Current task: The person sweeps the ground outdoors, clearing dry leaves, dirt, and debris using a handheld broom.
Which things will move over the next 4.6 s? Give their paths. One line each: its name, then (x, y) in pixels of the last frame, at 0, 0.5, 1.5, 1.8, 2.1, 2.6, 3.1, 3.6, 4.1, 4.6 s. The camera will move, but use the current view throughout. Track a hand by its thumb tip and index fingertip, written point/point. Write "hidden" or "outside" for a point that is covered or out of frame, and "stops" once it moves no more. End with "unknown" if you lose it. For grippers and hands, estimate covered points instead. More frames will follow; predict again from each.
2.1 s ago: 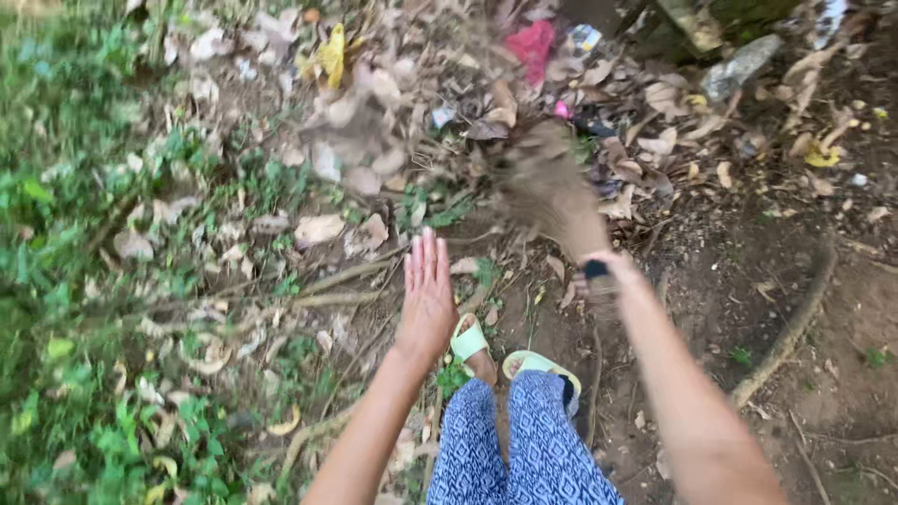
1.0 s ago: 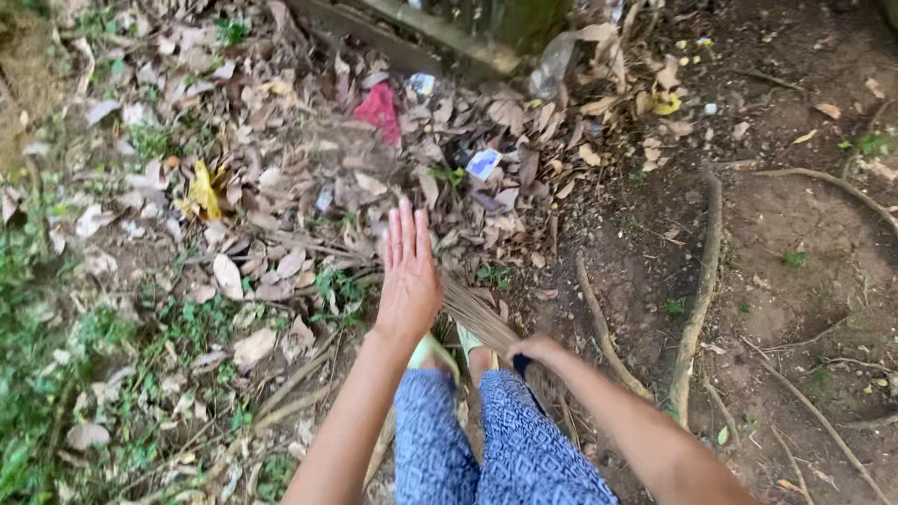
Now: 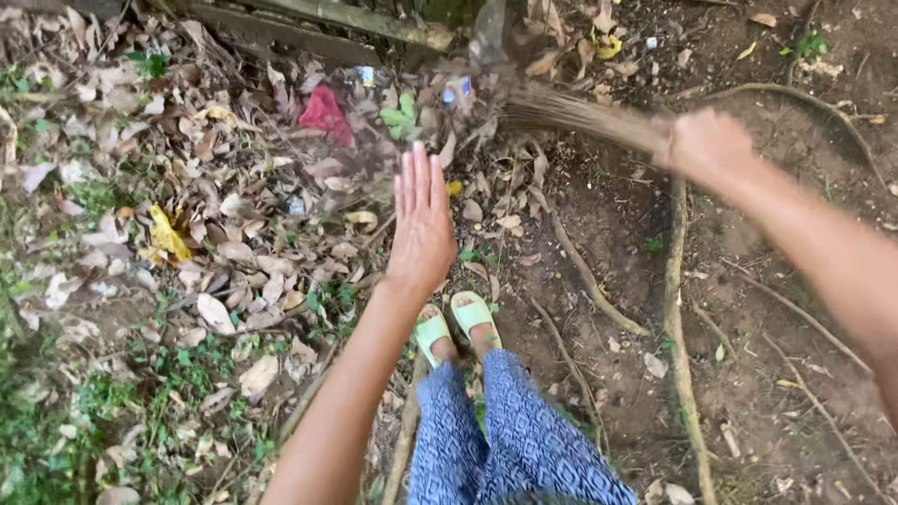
stick broom with black band: (596, 121) (584, 111) (590, 115) (610, 127) (624, 138) (652, 82) (599, 122) (556, 132) (538, 261) (505, 167)
twig with green leaves: (398, 140) (398, 140) (398, 140) (398, 140) (426, 146) (462, 113) hidden hidden hidden hidden
pile of dry brown leaves: (316, 189) (287, 204) (313, 190) (313, 190) (313, 190) (313, 190) (313, 190) (308, 170) (301, 183) (304, 182)
left hand: (427, 222)/(426, 154) (401, 220)/(400, 150) (479, 194)/(483, 161) (471, 247)/(480, 232) (488, 248)/(474, 238) (521, 37)/(500, 31) (497, 100)/(482, 68) (478, 123)/(491, 97) (438, 175)/(454, 129) (433, 201)/(448, 158)
right hand: (656, 160)/(656, 128) (637, 159)/(645, 126) (645, 173)/(651, 128) (677, 199)/(686, 156) (699, 208)/(704, 172) (700, 164)/(719, 128) (660, 174)/(656, 152) (593, 193)/(594, 196) (574, 333)/(581, 341) (529, 197)/(543, 198)

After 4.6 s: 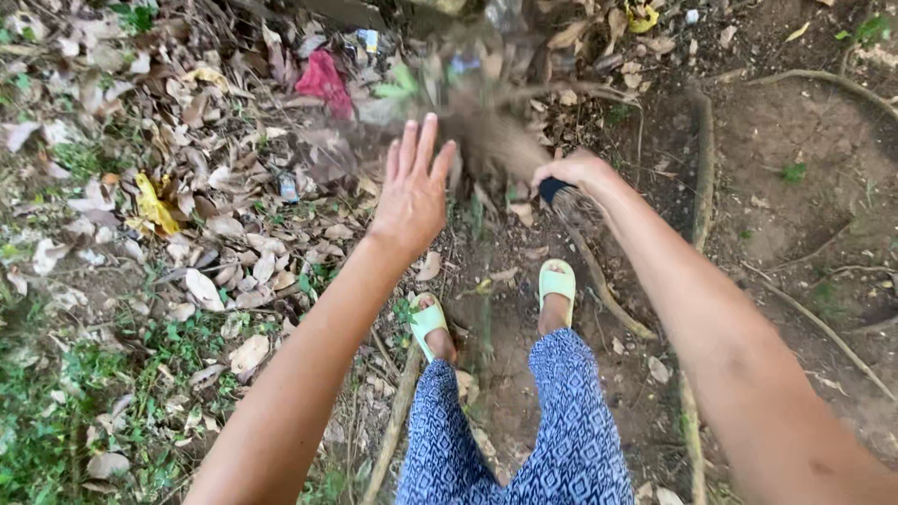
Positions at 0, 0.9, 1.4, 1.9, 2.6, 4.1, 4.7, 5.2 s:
stick broom with black band: (516, 151) (551, 198) (580, 121) (518, 184) (334, 214) (8, 390) outside outside
pile of dry brown leaves: (295, 154) (283, 159) (267, 154) (275, 158) stops
left hand: (429, 191)/(448, 140) (431, 206)/(439, 158) (416, 226)/(427, 176) (386, 226)/(386, 168) (234, 233)/(209, 174) outside outside outside
right hand: (541, 188)/(558, 189) (596, 266)/(606, 272) (624, 187)/(639, 196) (567, 247)/(587, 254) (381, 257)/(394, 271) (38, 403)/(58, 411) outside outside

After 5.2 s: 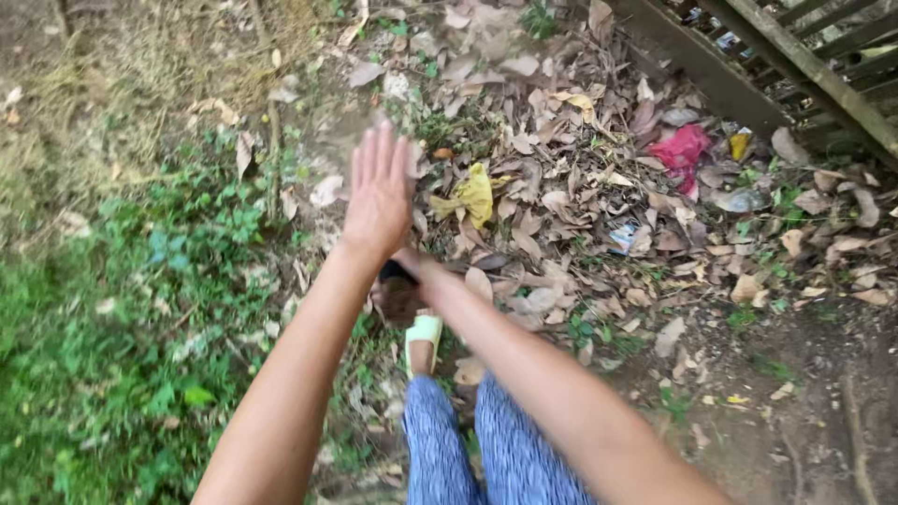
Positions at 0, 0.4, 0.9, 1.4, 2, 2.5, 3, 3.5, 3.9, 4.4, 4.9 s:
stick broom with black band: (393, 274) (499, 217) (688, 272) (502, 309) (707, 392) (712, 357) (655, 412) (805, 388) (483, 229) (669, 243) (717, 219)
large yellow leaf: (473, 194) (515, 177) (776, 279) (709, 419) (665, 420) stops
pile of dry brown leaves: (596, 196) (600, 189) (623, 190) (603, 196) (641, 206) (624, 189) (661, 210) (661, 190) (674, 198) (666, 182) (661, 182)
left hand: (391, 184)/(401, 133) (407, 190)/(431, 142) (477, 185)/(502, 140) (516, 222)/(544, 185) (602, 283)/(638, 254) (613, 298)/(652, 270) (651, 316)/(691, 289) (657, 310)/(690, 278) (630, 248)/(669, 213) (494, 146)/(533, 111) (523, 136)/(570, 101)
right hand: (378, 250)/(379, 268) (521, 255)/(515, 269) (608, 307)/(613, 316) (516, 362)/(514, 373) (635, 446)/(635, 447) (709, 396)/(701, 404) (648, 462)/(630, 467) (718, 436)/(717, 436) (467, 289)/(459, 299) (671, 297)/(662, 310) (618, 259)/(615, 263)

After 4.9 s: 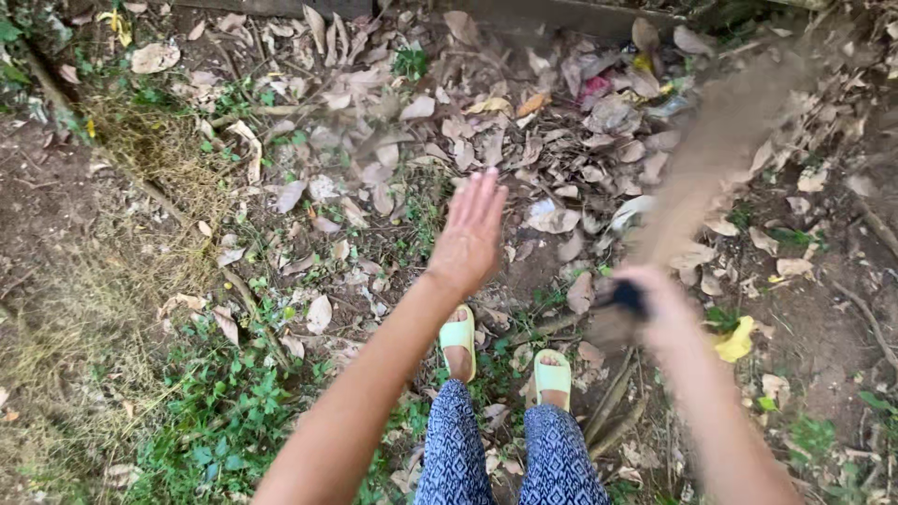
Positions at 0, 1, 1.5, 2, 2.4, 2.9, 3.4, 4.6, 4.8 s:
stick broom with black band: (681, 196) (610, 150) (467, 90) (658, 59) (367, 72) (556, 49) (602, 78) (785, 111) (825, 110)
crumpled red plastic wrapper: (595, 90) (595, 90) (595, 90) (615, 64) (649, 75) stops
pile of dry brown leaves: (603, 147) (606, 126) (633, 128) (684, 89) (629, 109) (675, 79) (671, 107) (675, 132) (693, 106)
left hand: (472, 234)/(495, 182) (431, 182)/(433, 133) (442, 128)/(443, 78) (488, 61)/(494, 8) (418, 69)/(420, 10) (456, 63)/outside (443, 86)/(446, 29) (592, 87)/(622, 32) (637, 87)/(680, 30)
right hand: (615, 275)/(615, 277) (569, 227)/(563, 233) (497, 124)/(491, 134) (611, 128)/(607, 137) (405, 82)/(399, 78) (544, 86)/(538, 98) (637, 99)/(630, 110) (783, 133)/(761, 152) (806, 162)/(790, 175)

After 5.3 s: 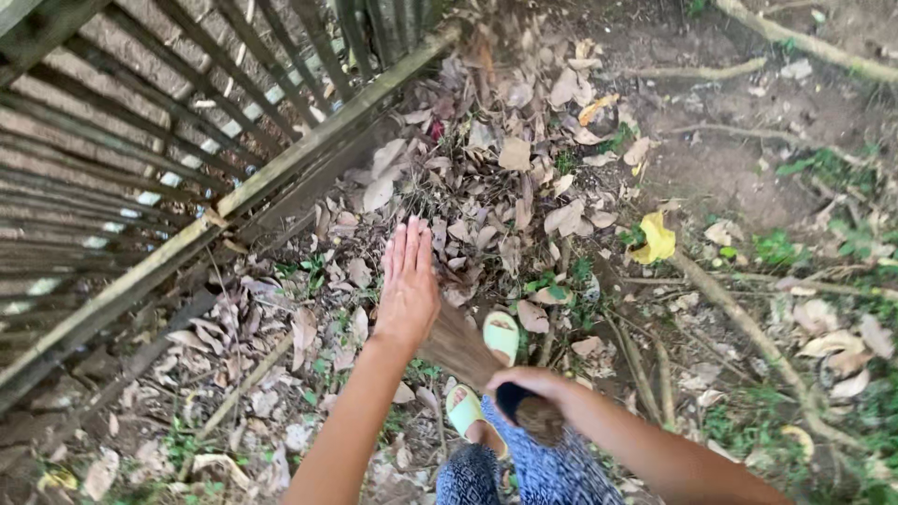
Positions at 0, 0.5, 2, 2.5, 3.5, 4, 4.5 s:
stick broom with black band: (466, 353) (573, 139) (586, 164) (600, 198) (641, 89) outside outside
thin green weed stem: hidden hidden (588, 257) (584, 277) (553, 33) hidden hidden
pile of dry brown leaves: (491, 161) (499, 114) (440, 193) stops
left hand: (426, 272)/(419, 227) (465, 240)/(465, 199) (510, 280)/(514, 269) (507, 311)/(500, 301) outside unknown
right hand: (498, 389)/(500, 394) (577, 169)/(582, 174) (615, 205)/(629, 204) (619, 239)/(632, 243) (677, 139)/(685, 154) (713, 33)/(736, 43) outside

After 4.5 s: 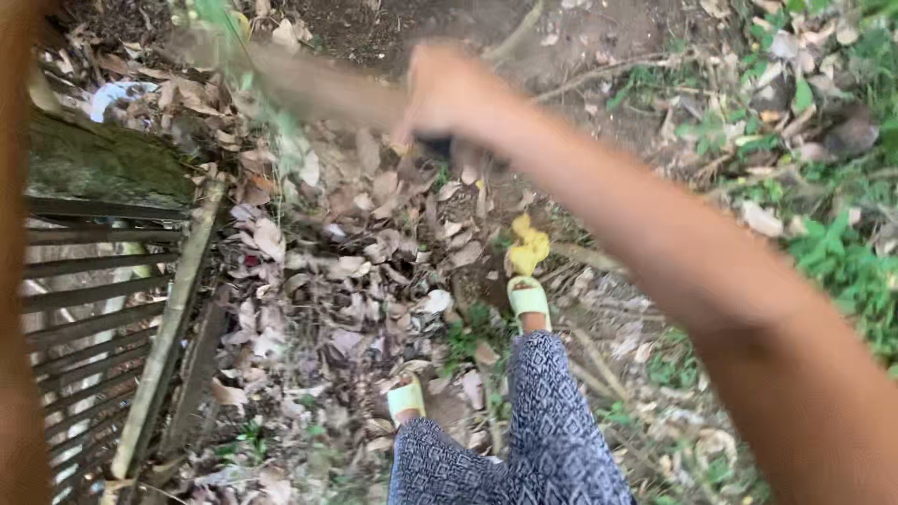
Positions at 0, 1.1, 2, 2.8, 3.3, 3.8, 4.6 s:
stick broom with black band: (358, 101) (291, 15) outside (349, 44) (315, 5) outside outside
thin green weed stem: hidden hidden (357, 146) (357, 146) (337, 168) outside outside
right hand: (407, 141)/(427, 120) (365, 9)/outside outside (393, 4)/outside outside outside outside

